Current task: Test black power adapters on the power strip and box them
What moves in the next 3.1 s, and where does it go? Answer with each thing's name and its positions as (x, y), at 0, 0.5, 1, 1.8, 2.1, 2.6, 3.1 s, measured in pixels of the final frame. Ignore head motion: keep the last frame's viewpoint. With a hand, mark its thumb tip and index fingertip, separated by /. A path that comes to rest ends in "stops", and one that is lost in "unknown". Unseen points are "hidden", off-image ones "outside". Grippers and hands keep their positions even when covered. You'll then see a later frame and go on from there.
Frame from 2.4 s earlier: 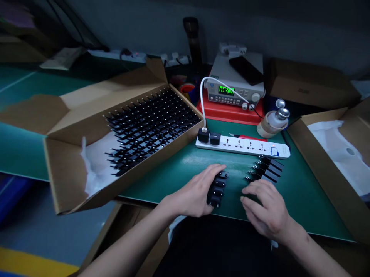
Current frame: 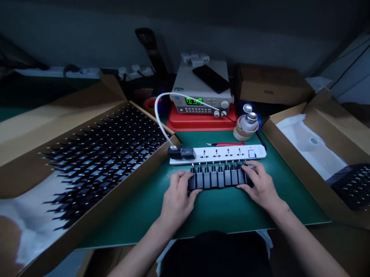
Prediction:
bunch of black power adapters: hidden (368, 185) (349, 184) (326, 170) (367, 186) (292, 198) (283, 186)
left hand: (195, 186)/(192, 176) (229, 190)/(235, 166) unknown
right hand: (241, 184)/(244, 167) (300, 190)/(310, 170) (331, 192)/(349, 177) (318, 179)/(327, 162) (333, 202)/(346, 162) (279, 215)/(273, 189) (271, 204)/(269, 187)

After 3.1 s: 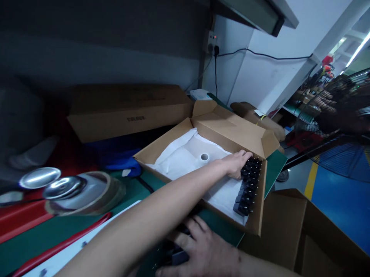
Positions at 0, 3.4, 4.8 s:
bunch of black power adapters: (176, 250) (183, 251) (156, 260)
right hand: outside/(154, 273) (183, 276)/(171, 242) outside/(128, 274)

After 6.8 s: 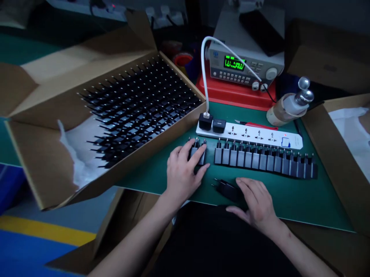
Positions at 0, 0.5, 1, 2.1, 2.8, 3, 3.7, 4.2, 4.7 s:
bunch of black power adapters: (198, 155) (205, 154) (206, 152) (200, 156) stops
single black power adapter: (230, 192) (249, 183) (288, 166) (263, 179) (263, 184) (260, 195) (251, 200) (251, 197) (250, 196)
left hand: (205, 163)/(204, 146) (214, 162)/(213, 144) (216, 161)/(216, 143) (252, 161)/(245, 185) (253, 168)/(249, 179) (251, 173)/(250, 183) (251, 181)/(246, 191) (249, 178)/(247, 185) (252, 188)/(248, 186)
right hand: (230, 203)/(236, 182) (253, 189)/(254, 184) (290, 172)/(303, 165) (271, 185)/(273, 176) (264, 191)/(271, 180) (255, 202)/(265, 188) (247, 213)/(256, 194) (251, 208)/(257, 190) (254, 204)/(258, 188)

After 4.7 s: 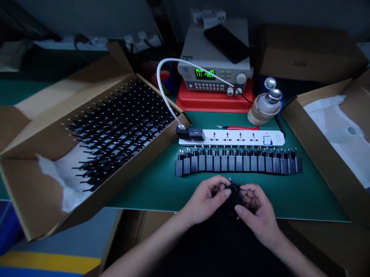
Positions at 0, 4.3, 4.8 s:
bunch of black power adapters: hidden (356, 174) (363, 179)
right hand: (237, 207)/(241, 190) (348, 182)/(352, 165) (350, 187)/(364, 165)

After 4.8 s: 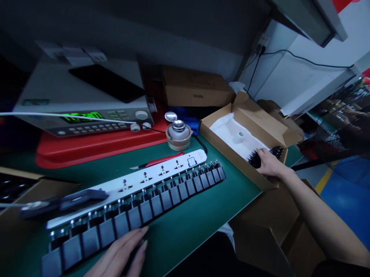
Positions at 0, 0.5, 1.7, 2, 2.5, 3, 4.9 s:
bunch of black power adapters: (256, 160) (240, 203) (232, 196) (231, 192) (229, 192) (232, 192) (241, 202)
bunch of black power adapters: (277, 152) (277, 152) (277, 152) (278, 152) (278, 154) (281, 149) outside
right hand: (253, 168)/(254, 151) (240, 224)/(234, 184) (230, 217)/(227, 189) (228, 208)/(227, 189) (227, 202)/(225, 190) (230, 206)/(229, 188) (234, 212)/(231, 195)

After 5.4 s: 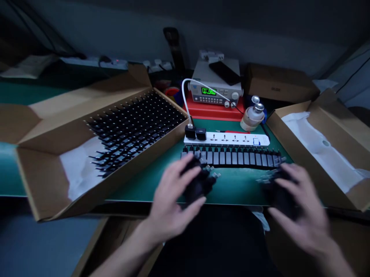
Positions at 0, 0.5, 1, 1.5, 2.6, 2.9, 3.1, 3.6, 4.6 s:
bunch of black power adapters: (275, 184) (248, 183) (248, 179) (239, 180) stops
bunch of black power adapters: (198, 182) (216, 183) (216, 181) (222, 181) stops
pair of black power adapters: hidden hidden (208, 185) (201, 182) (218, 132) (216, 133) (218, 133) stops
pair of black power adapters: hidden hidden (257, 182) (272, 152) (240, 133) (239, 133) (239, 133) (240, 132) (244, 130)
white USB cable: (184, 82) (184, 82) (184, 82) (184, 82) (184, 82) (184, 82) (184, 82) (184, 82) (181, 90)
left hand: (202, 194)/(202, 170) (221, 190)/(214, 172) (214, 188)/(212, 175) (201, 189)/(204, 176) (208, 131)/(219, 130) (206, 134)/(221, 127) (211, 135)/(223, 126) (181, 136)/(177, 119) (184, 135)/(188, 123)

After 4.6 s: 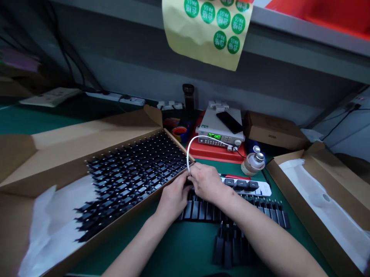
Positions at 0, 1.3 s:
white USB cable: (191, 141) (202, 134)
left hand: (187, 184)/(193, 171) (200, 179)/(206, 166)
right hand: (190, 178)/(189, 178) (198, 177)/(198, 178)

